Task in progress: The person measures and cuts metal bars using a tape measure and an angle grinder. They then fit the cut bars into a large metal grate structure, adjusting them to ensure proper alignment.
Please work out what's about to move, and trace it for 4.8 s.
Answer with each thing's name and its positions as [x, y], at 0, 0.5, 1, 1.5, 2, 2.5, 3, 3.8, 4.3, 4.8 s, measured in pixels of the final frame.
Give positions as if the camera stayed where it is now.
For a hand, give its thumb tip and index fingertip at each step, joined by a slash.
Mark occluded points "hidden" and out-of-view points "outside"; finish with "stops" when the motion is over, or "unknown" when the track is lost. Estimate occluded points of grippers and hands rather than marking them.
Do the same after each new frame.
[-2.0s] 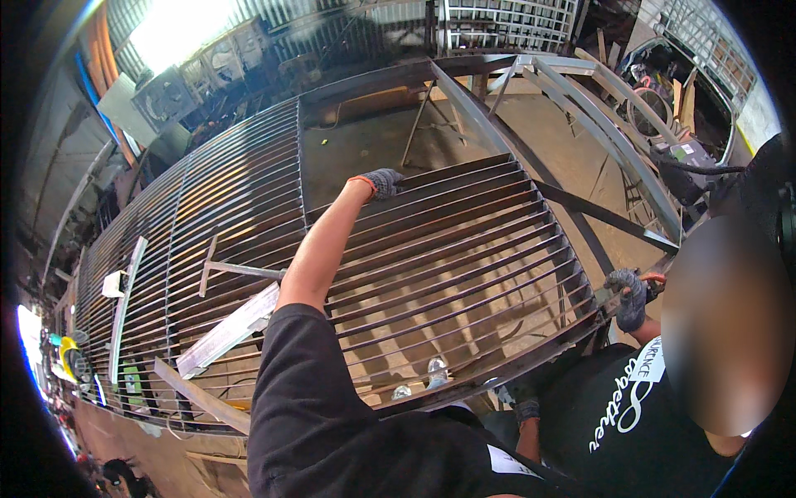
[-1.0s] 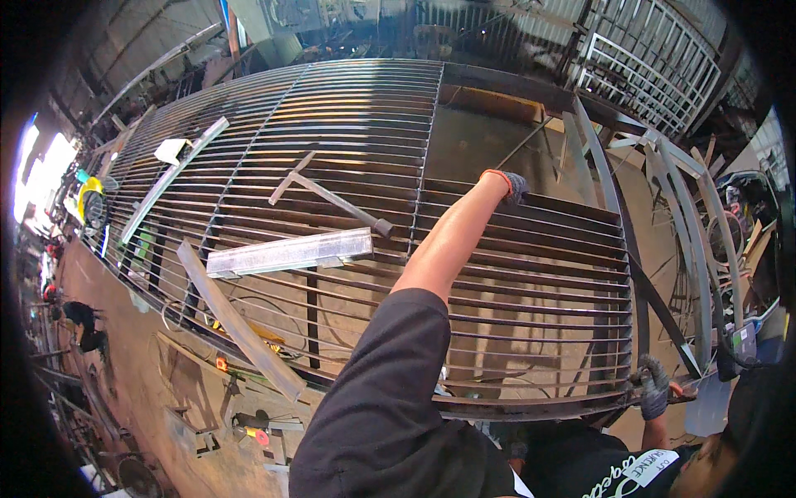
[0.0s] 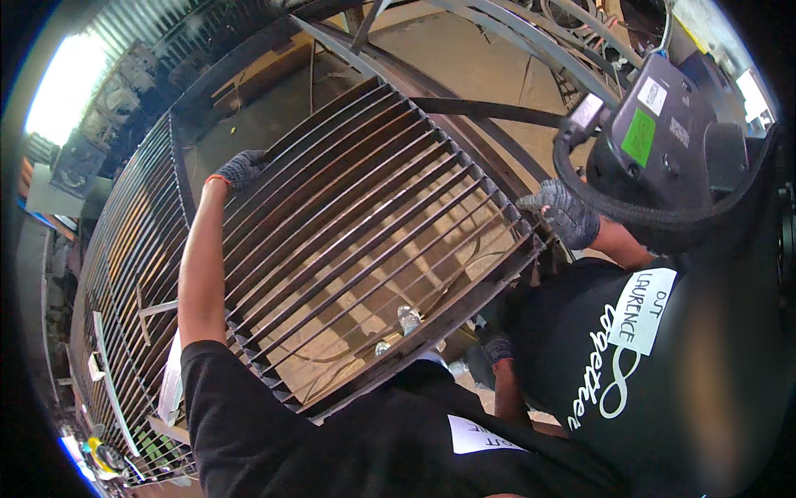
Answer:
short flat steel bar: [281, 147] [279, 148] [292, 133] [120, 219] [148, 456] [137, 431] [128, 419] [225, 377] [242, 360] [245, 370]
short flat steel bar: [172, 431] [172, 431] [172, 431] [172, 431] [194, 426] [190, 421] [196, 428] [249, 144] [279, 141] [277, 149]
left hand: [265, 168]/[269, 155] [259, 172]/[262, 162] [267, 158]/[271, 146] [117, 245]/[118, 225] [164, 484]/[152, 476] [176, 487]/[165, 479] [168, 480]/[161, 469] [218, 432]/[216, 428] [233, 430]/[229, 429] [239, 431]/[236, 427]
right hand: [481, 332]/[482, 327] [476, 328]/[478, 322] [540, 240]/[542, 233] [438, 385]/[437, 380] [198, 428]/[200, 421] [190, 420]/[187, 407] [180, 424]/[182, 419] [235, 146]/[241, 139] [254, 143]/[266, 137] [267, 147]/[272, 143]

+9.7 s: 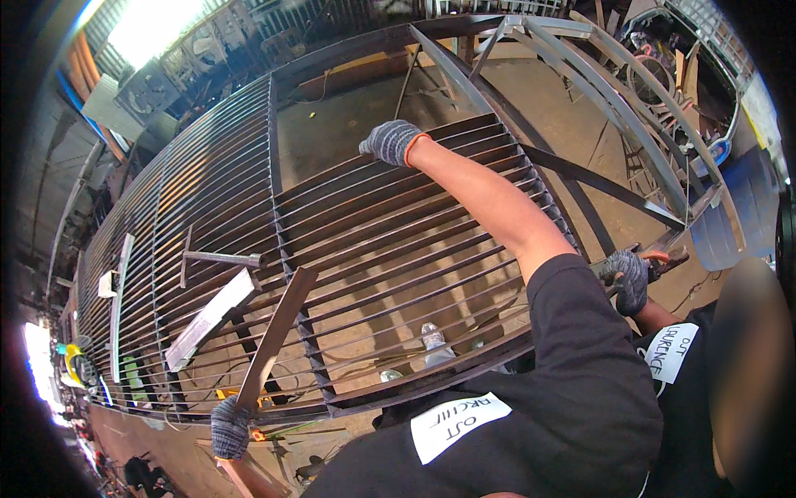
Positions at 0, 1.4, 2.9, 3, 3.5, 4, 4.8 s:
short flat steel bar: [272, 341] [272, 86] [257, 226] [251, 223] [223, 168] [185, 186] [221, 218]
short flat steel bar: [381, 152] [321, 129] [214, 301] [212, 296] [172, 223] [134, 247] [186, 301]
left hand: [245, 406]/[246, 402] [254, 151]/[262, 129] [295, 293]/[230, 248] [293, 296]/[227, 250] [305, 281]/[242, 240] [294, 298]/[239, 252] [266, 291]/[231, 249]
right hand: [364, 150]/[372, 146] [304, 160]/[290, 165] unknown

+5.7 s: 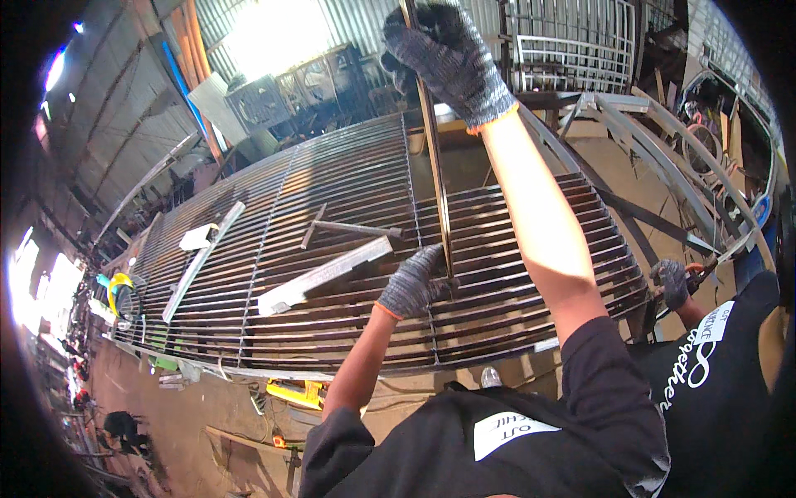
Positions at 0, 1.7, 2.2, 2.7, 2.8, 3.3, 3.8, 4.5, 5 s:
short flat steel bar: [432, 143] [499, 307] [409, 294] [398, 296] stops
left hand: [455, 285]/[447, 251] [391, 352]/[393, 315] [323, 352]/[318, 323] [305, 325]/[303, 294] [307, 342]/[304, 315] outside outside outside outside
right hand: [395, 39]/outside [593, 271]/[590, 269] [547, 289]/[538, 270] [597, 341]/[586, 321] [589, 351]/[575, 332] [405, 356]/[383, 344] [414, 270]/[390, 263] [303, 401]/[304, 398] [314, 438]/[320, 439]

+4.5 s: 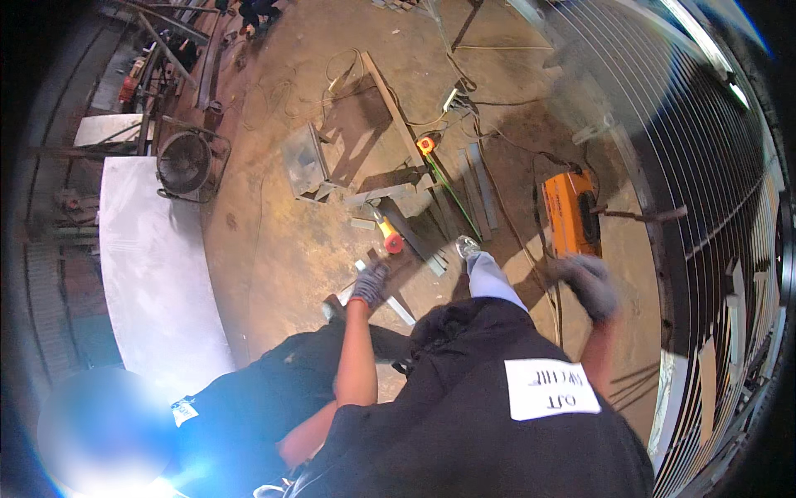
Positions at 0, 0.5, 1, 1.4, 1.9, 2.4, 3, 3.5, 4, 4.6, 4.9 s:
orange tape measure with green blade: [425, 146] [425, 146] [425, 146] [425, 146] [425, 146] [427, 155] [409, 154] [414, 139] [409, 98] [401, 113] [399, 122]
long rusty flat steel bar: [397, 118] [397, 118] [397, 118] [397, 118] [397, 118] [397, 118] [397, 118] [397, 118] [397, 118] [395, 160] [395, 163]
angle grinder's black power cord: hidden hidden hidden hidden hidden [439, 139] [407, 127] [427, 140] [418, 134] [421, 162] [421, 167]
left hand: [385, 267]/[386, 263] [346, 284]/[350, 290] [306, 138]/[297, 150] [284, 92]/[283, 98] [377, 118]/[382, 119] [418, 158]/[430, 152] [409, 155]/[416, 152] [410, 144]/[416, 140] [407, 99]/[416, 93] [399, 116]/[409, 110] [396, 122]/[406, 120]
right hand: [583, 250]/[583, 245] [488, 222]/[491, 230] [378, 195]/[383, 198] [296, 163]/[301, 167] [382, 182]/[382, 188] [409, 179]/[417, 183] [361, 154]/[362, 154] [401, 171]/[406, 172] [415, 161]/[419, 159] [399, 196]/[408, 197] [408, 197]/[421, 207]

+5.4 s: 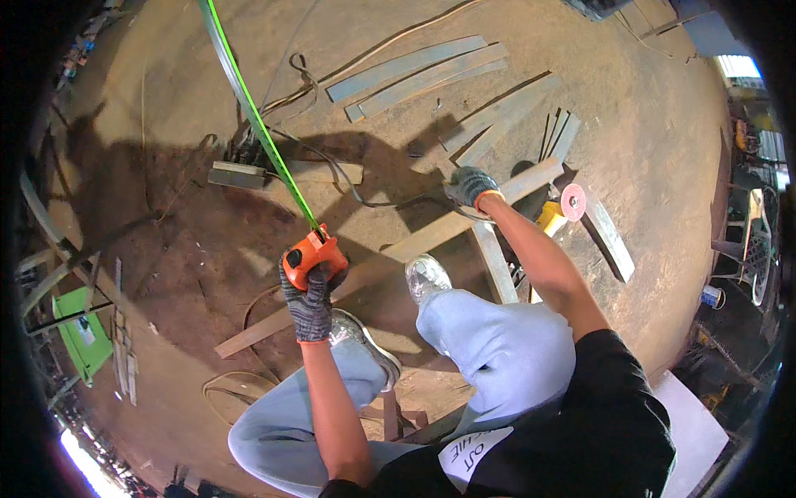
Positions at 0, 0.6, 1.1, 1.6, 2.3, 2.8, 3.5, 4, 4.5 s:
orange tape measure with green blade: [313, 259] [307, 259] [303, 269] [202, 322] [390, 200] [361, 259] [353, 269] [344, 272] [346, 273]
long rusty flat steel bar: [398, 254] [398, 254] [403, 236] [407, 373] [407, 373] [407, 373] [422, 214] [407, 235] [407, 235]
angle grinder's black power cord: [392, 204] [385, 205] [384, 205] [369, 203] [429, 272] [418, 273] stops
short square steel tube: [485, 243] [465, 210] stops
left hand: [320, 269]/[300, 249] [318, 271]/[295, 252] [315, 279]/[288, 262] [223, 342]/[173, 318] [397, 212]/[373, 196] [354, 268]/[342, 251] [351, 281]/[341, 262] [347, 282]/[332, 265] [335, 302]/[313, 279]
right hand: [447, 188]/[456, 185] [454, 159]/[461, 148] [470, 149]/[472, 133] [397, 201]/[399, 193] [579, 337]/[564, 298] [545, 151]/[560, 149] [557, 128]/[566, 125] [556, 132]/[559, 122] [560, 136]/[565, 124]

